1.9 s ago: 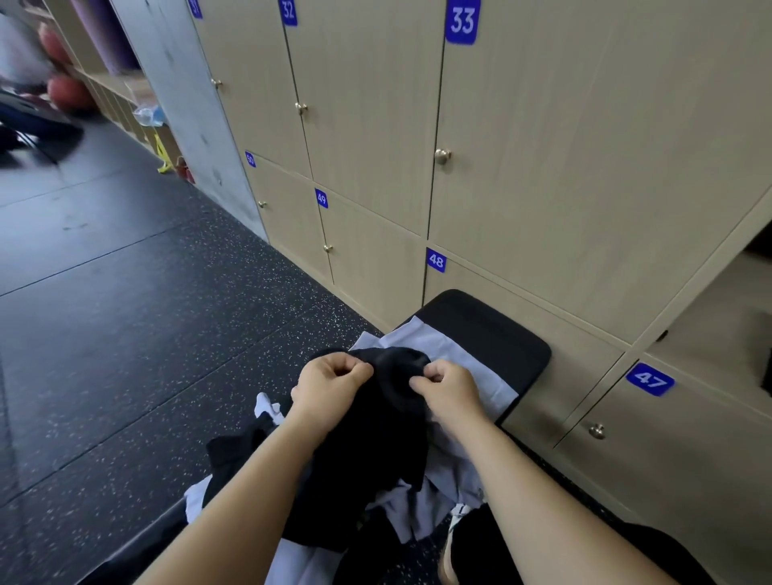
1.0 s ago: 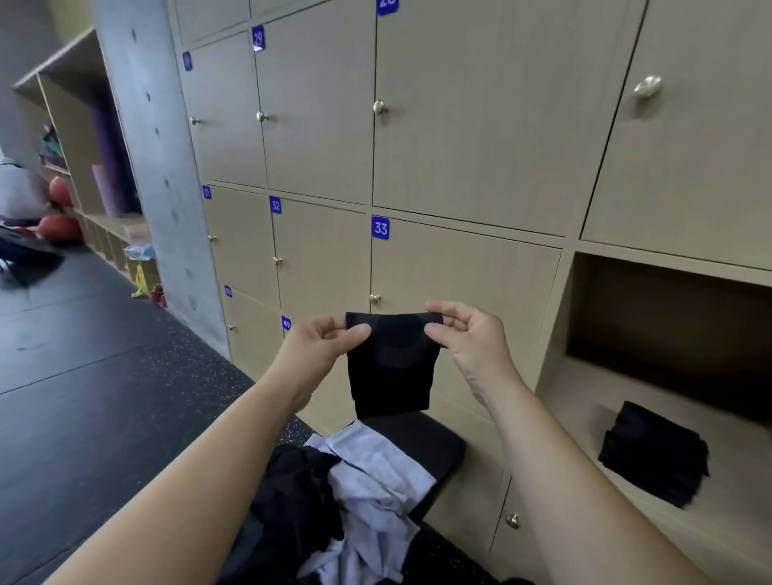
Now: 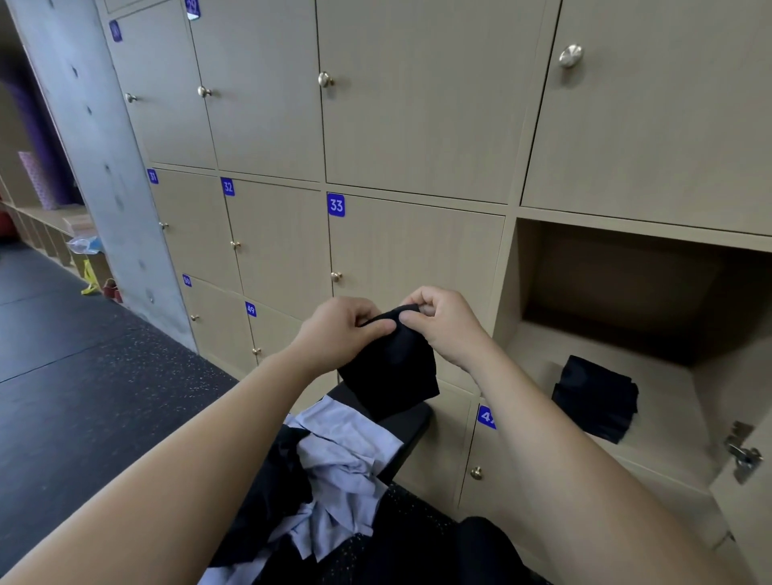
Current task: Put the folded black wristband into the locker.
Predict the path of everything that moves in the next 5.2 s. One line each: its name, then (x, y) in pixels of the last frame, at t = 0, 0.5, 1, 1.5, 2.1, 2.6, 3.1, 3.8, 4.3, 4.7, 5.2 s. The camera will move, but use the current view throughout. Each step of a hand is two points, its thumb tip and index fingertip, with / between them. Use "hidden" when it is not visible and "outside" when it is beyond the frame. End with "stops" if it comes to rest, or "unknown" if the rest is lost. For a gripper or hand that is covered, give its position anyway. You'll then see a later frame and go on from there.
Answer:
black wristband with gray ring: (391, 364) (433, 362) (447, 362) (540, 376) (596, 396) (603, 377) (601, 384) (595, 389) stops
left hand: (392, 324)/(379, 333) (416, 358)/(415, 349) (430, 332)/(422, 337) (528, 372)/(530, 376) (569, 377)/(574, 385) (587, 364)/(582, 368) (587, 365)/(565, 348) (585, 383)/(585, 363) (545, 366)/(537, 334) (382, 402)/(377, 364) (219, 493)/(211, 456)
right hand: (404, 317)/(401, 316) (448, 310)/(443, 316) (481, 336)/(480, 338) (572, 360)/(565, 380) (627, 401)/(627, 413) (630, 374)/(634, 376) (637, 377)/(644, 377) (615, 387)/(627, 378) (607, 361)/(613, 346) (462, 389)/(470, 362) (324, 468)/(333, 450)

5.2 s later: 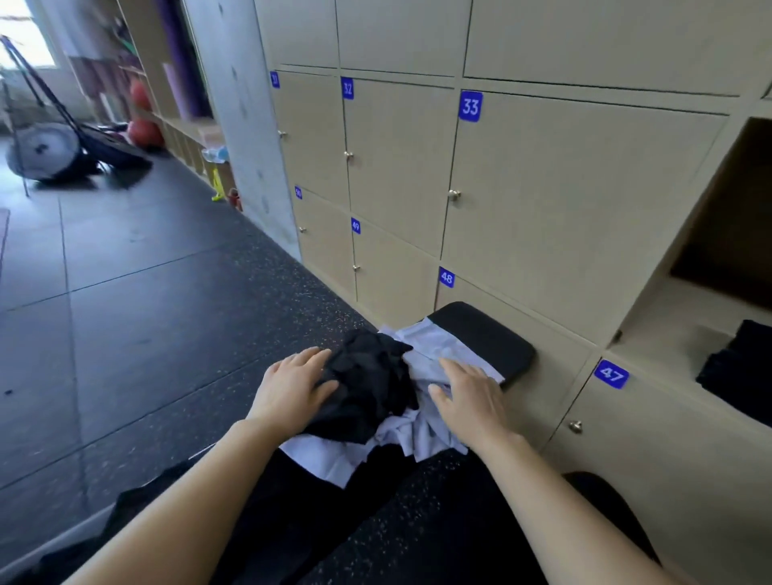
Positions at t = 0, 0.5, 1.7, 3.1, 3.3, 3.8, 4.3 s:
black wristband with gray ring: (372, 374) (372, 374) (448, 330) (489, 309) (492, 301) (530, 302) (539, 297)
left hand: (336, 379)/(329, 347) (340, 360)/(338, 354) (417, 345)/(422, 351) (467, 275)/(471, 269) (469, 269)/(476, 265) (539, 280)/(516, 282) (530, 248)/(523, 254)
right hand: (434, 380)/(442, 365) (392, 343)/(395, 342) (466, 282)/(464, 291) (529, 273)/(535, 288) (539, 272)/(558, 268) (555, 263)/(554, 270) (586, 254)/(570, 279)

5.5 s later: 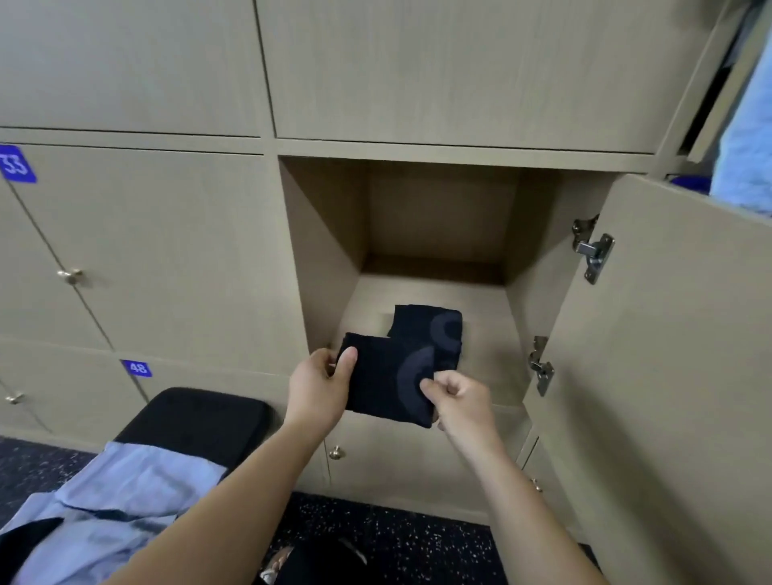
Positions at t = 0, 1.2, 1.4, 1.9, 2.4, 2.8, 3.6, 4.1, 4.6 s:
black wristband with gray ring: (387, 379) (430, 330) stops
left hand: (350, 346)/(352, 367) (407, 320)/(404, 312) (407, 311)/(405, 295) (420, 331)/(419, 308) (401, 314)/(397, 290) (264, 358)/(256, 321) outside outside outside
right hand: (425, 383)/(429, 399) (457, 323)/(458, 327) (461, 317)/(465, 307) (436, 331)/(448, 314) (443, 305)/(449, 293) (335, 324)/(349, 298) outside outside outside

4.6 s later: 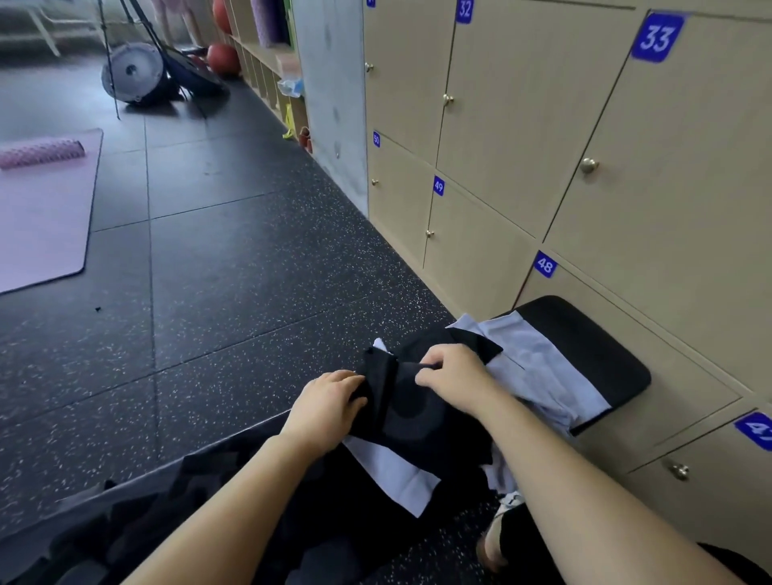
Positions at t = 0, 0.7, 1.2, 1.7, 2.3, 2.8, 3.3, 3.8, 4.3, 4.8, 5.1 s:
black wristband with gray ring: (408, 402) (527, 369) (615, 326) (741, 327) outside outside outside outside outside outside outside
left hand: (364, 398)/(366, 378) (473, 310)/(476, 372) (584, 272)/(587, 296) (731, 238)/(672, 223) outside outside outside outside outside outside outside
right hand: (419, 375)/(420, 377) (538, 334)/(555, 325) (681, 308)/(679, 269) outside outside outside outside outside outside outside outside

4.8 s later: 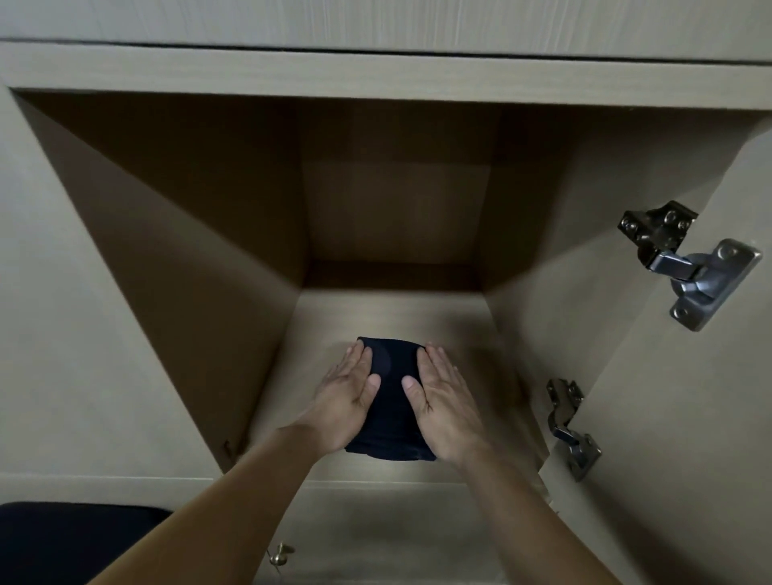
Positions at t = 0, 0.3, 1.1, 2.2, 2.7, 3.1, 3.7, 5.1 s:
right hand: (407, 373)/(421, 343) (410, 360)/(419, 336) outside unknown

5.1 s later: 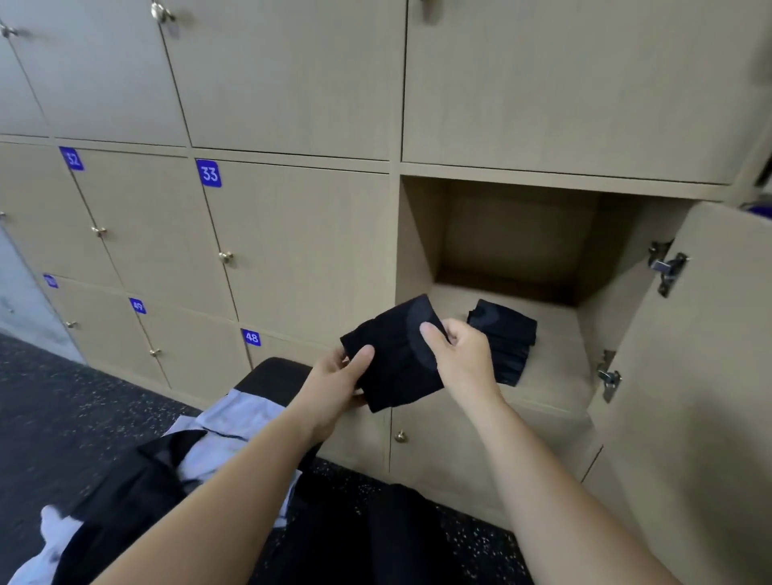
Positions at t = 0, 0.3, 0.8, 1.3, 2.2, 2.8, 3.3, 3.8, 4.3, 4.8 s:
black wristband with gray ring: (397, 353) (426, 346) (501, 343) (513, 302) (507, 317) (503, 324) (503, 324) (503, 324) hidden hidden
left hand: (370, 349)/(379, 345) (391, 327)/(404, 334) (467, 333)/(465, 347) (489, 288)/(498, 293) (488, 299)/(487, 285) (494, 321)/(491, 302) (450, 320)/(445, 301) (233, 423)/(230, 392) (82, 551)/(81, 535) (76, 540)/(78, 539)
right hand: (424, 325)/(432, 350) (460, 332)/(464, 350) (524, 343)/(530, 358) (534, 302)/(533, 306) (536, 309)/(541, 302) (508, 322)/(520, 313) (490, 318)/(501, 300) (311, 407)/(319, 373) (197, 477)/(210, 466) (100, 541)/(127, 496)

